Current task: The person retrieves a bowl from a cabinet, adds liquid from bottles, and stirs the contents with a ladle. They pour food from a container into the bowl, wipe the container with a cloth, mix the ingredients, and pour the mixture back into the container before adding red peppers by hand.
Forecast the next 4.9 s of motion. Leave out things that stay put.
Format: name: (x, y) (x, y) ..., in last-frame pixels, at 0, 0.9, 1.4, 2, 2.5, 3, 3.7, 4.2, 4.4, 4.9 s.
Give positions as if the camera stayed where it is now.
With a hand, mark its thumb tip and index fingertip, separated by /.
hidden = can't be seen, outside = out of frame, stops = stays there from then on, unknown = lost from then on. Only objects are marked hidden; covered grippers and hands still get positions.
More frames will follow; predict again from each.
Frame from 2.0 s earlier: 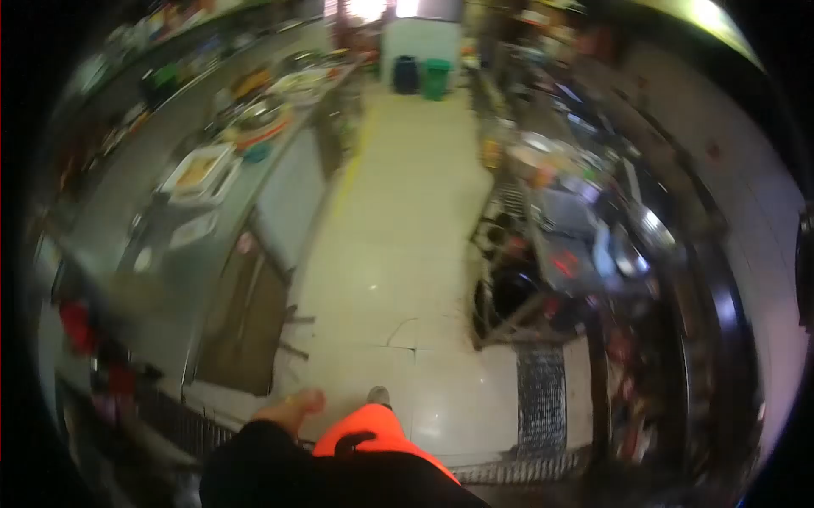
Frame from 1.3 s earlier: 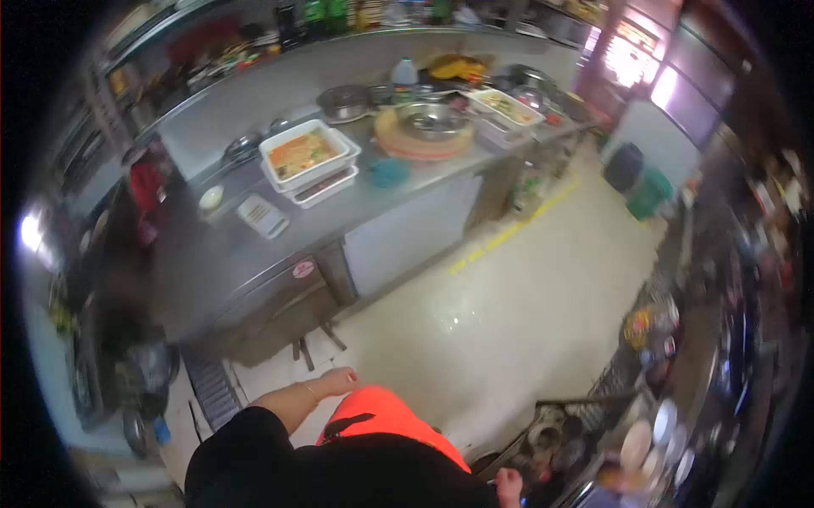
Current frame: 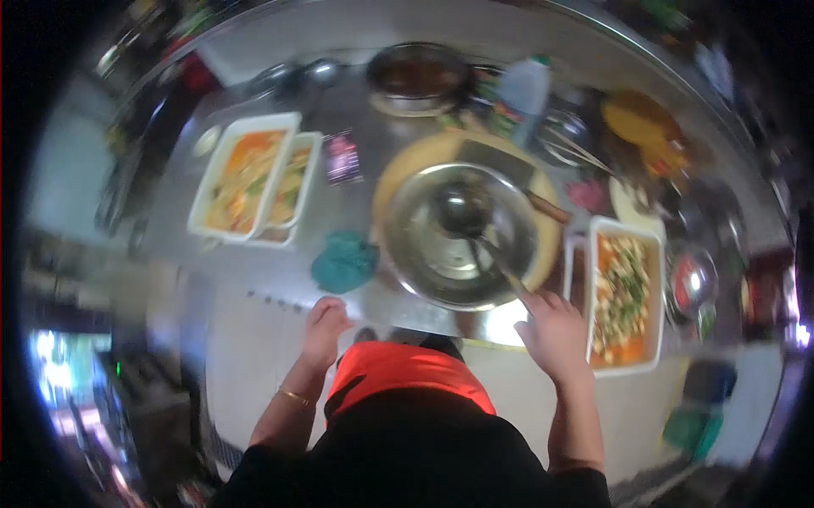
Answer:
long steel ladle: (483, 244) (459, 229) (471, 238) (471, 238) (483, 240) (479, 246) (469, 263) stops
steel cabinet door: hidden hidden hidden hidden hidden hidden hidden (372, 320) (362, 322) (322, 373)
left hand: (338, 308)/(338, 305) (349, 262)/(349, 258) (307, 269)/(306, 250) (316, 323)/(319, 323) (403, 277)/(402, 279) (319, 331)/(324, 328) (309, 299)/(303, 295) (287, 292)/(278, 278) (289, 320)/(275, 306) (290, 408)/(292, 403)
right hand: (520, 326)/(528, 296) (507, 297)/(513, 271) (335, 279)/(331, 258) (386, 311)/(379, 286) (522, 312)/(521, 277) (524, 329)/(529, 290) (449, 421)/(458, 390) (422, 450)/(434, 423) (401, 443)/(412, 417) (334, 371)/(326, 349)

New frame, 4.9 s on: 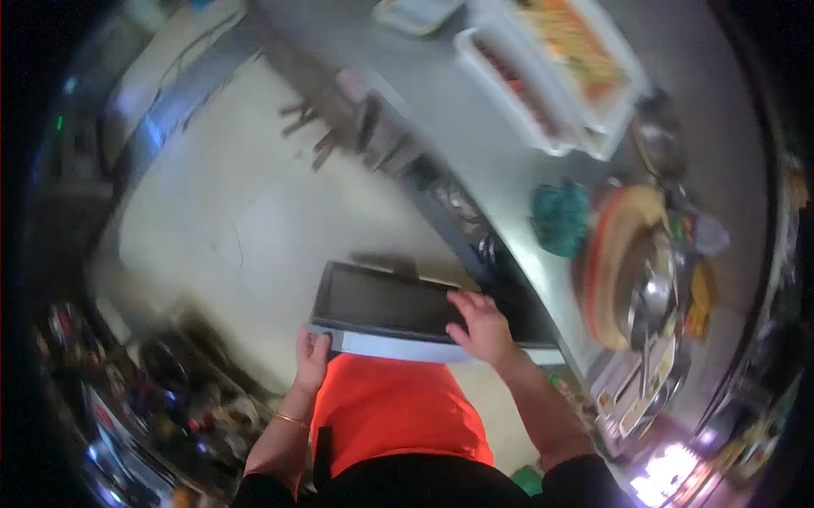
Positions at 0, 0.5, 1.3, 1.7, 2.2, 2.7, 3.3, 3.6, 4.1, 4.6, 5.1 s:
steel cabinet door: (413, 311) (405, 320) (396, 329) (394, 327) (393, 324) (394, 316) (394, 321) (390, 317) (393, 318) (497, 298) hidden
small steel bowl: hidden (456, 188) (477, 187) (508, 231) (514, 249) hidden hidden hidden hidden hidden hidden
handful of pale food slices: hidden hidden hidden hidden hidden hidden (489, 206) (489, 210) (433, 246) (658, 325) (608, 271)
right hand: (455, 327)/(459, 293) (462, 201)/(469, 194) (482, 211)/(480, 210) (498, 254)/(502, 252) (508, 261)/(512, 263) (460, 190)/(470, 184) (477, 183)/(486, 183) (477, 187)/(484, 187) (440, 223)/(433, 224) (708, 350)/(707, 335) (656, 371)/(667, 347)

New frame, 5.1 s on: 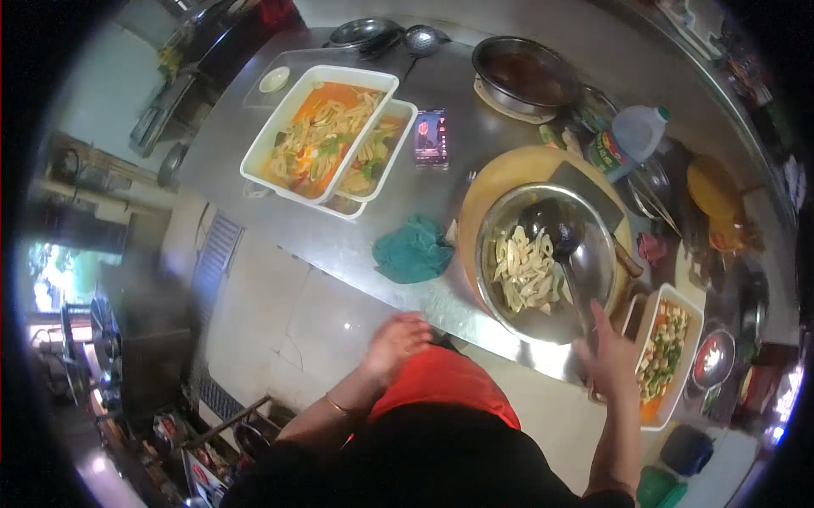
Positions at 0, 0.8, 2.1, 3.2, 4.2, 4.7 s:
large steel mixing bowl: (547, 262) (547, 262) (538, 231) (545, 244) stops
long steel ladle: (571, 284) (609, 189) (600, 195) (577, 303) (608, 294) (609, 297)
yellow oil bottle: hidden hidden hidden hidden (553, 174) (569, 180)
left hand: (399, 320)/(413, 313) (441, 235)/(452, 226) (459, 237)/(464, 221) unknown
right hand: (587, 337)/(597, 301) (610, 253)/(613, 232) (623, 247)/(612, 241) (582, 371)/(588, 347) (586, 376)/(598, 355) (584, 379)/(597, 358)

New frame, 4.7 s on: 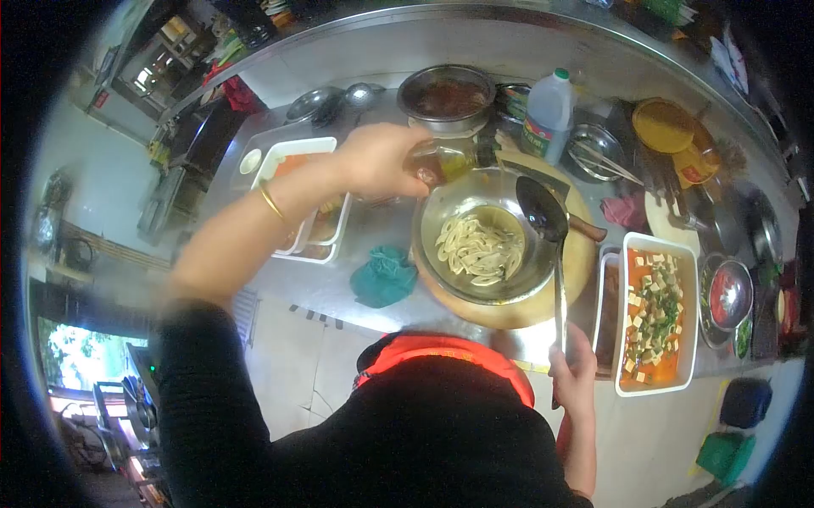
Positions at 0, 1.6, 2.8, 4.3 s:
long steel ladle: (558, 260) (538, 250) (555, 260) (515, 256)
yellow oil bottle: (435, 163) hidden hidden outside
green-labelled dark sauce bottle: hidden hidden (427, 165) outside
left hand: (421, 191)/(423, 149) outside (426, 178)/(428, 172) (277, 137)/(225, 116)
right hand: (553, 349)/(564, 324) (537, 329)/(547, 310) (557, 337)/(564, 312) (649, 142)/(657, 117)

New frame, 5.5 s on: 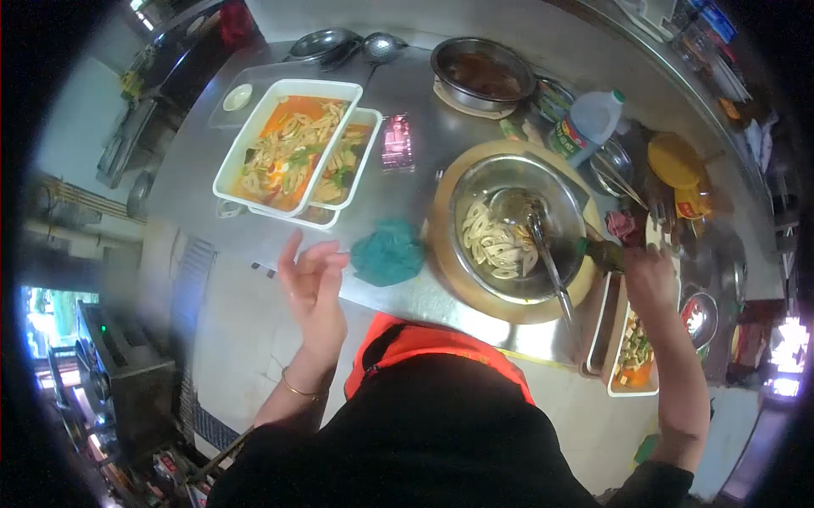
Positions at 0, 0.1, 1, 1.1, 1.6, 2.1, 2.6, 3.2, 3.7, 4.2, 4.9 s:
large steel mixing bowl: (516, 227) (516, 227) (516, 227) (516, 227) (516, 227) (516, 229) (391, 328) (291, 468) (313, 473) (298, 472) (245, 454)
long steel ladle: (542, 249) (542, 249) (542, 249) (542, 249) (542, 249) (543, 246) (421, 336) (250, 481) (254, 460) (249, 468) (229, 460)
plain green plastic bottle: (613, 257) (620, 248) (657, 273) (731, 229) (727, 48) stops
left hand: (333, 266)/(301, 233) (331, 267)/(300, 235) (339, 271)/(335, 252) (352, 271)/(355, 256) (423, 259)/(431, 253) (484, 266)/(481, 259) (385, 396)/(382, 376) (313, 499)/(312, 490) (319, 501)/(321, 494) (302, 498)/(305, 492) (262, 492)/(261, 483)
right hand: (637, 268)/(634, 261) (643, 263)/(641, 257) (667, 280)/(665, 263) (747, 241)/(733, 221) (725, 83)/(746, 86) (564, 319)/(574, 286) (491, 391)/(481, 369) (261, 496)/(260, 491) (250, 466)/(248, 460) (246, 472)/(248, 471) (250, 489)/(238, 483)

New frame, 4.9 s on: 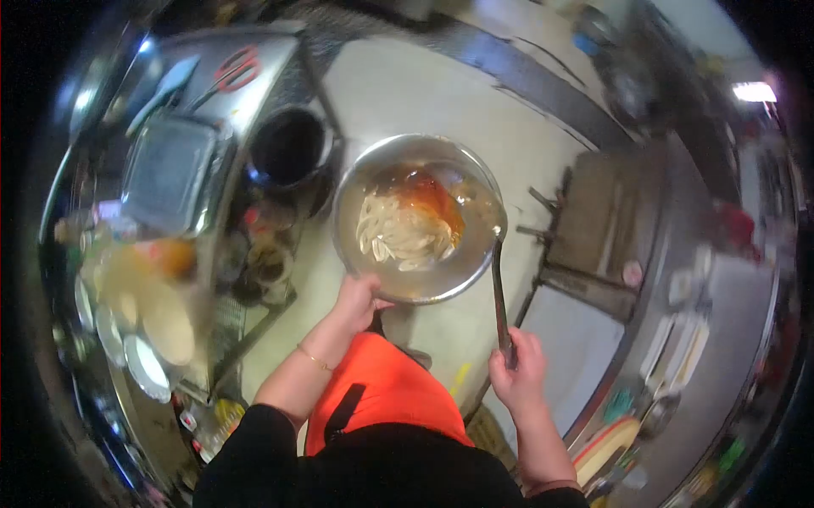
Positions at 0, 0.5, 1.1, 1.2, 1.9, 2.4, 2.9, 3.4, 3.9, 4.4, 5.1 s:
large steel mixing bowl: (418, 220) (579, 424) (604, 461) stops
long steel ladle: (497, 269) (564, 473) (595, 487) (596, 482) (597, 481) (596, 488) (586, 486) stops
teal cloth: (619, 404) (619, 404) (619, 404) (619, 404) (619, 404) (619, 404) (619, 404) (619, 404) (619, 404) (619, 401) (630, 377)
white rectangular food container: (687, 352) (687, 352) (687, 352) (687, 352) (695, 402) (656, 463) (639, 505) (646, 499) (664, 421) (671, 344) (623, 379)
left hand: (381, 279)/(383, 263) (561, 445)/(560, 438) (664, 376)/(650, 364) (680, 354)/(668, 345) (703, 395)/(700, 385) (669, 465)/(677, 457) (649, 507)/outside (660, 496)/(662, 507) (650, 410)/(664, 402) (660, 328)/(652, 317) (608, 358)/(610, 341)
right hand: (499, 352)/(507, 330) (545, 504)/(559, 499) outside/(573, 507) (571, 503)/(578, 501) (579, 497)/(585, 493) (587, 501)/(591, 497) (574, 500)/(579, 496) (572, 501)/(580, 501) (592, 501)/(603, 502) (619, 398)/(630, 395) (636, 386)/(638, 379)

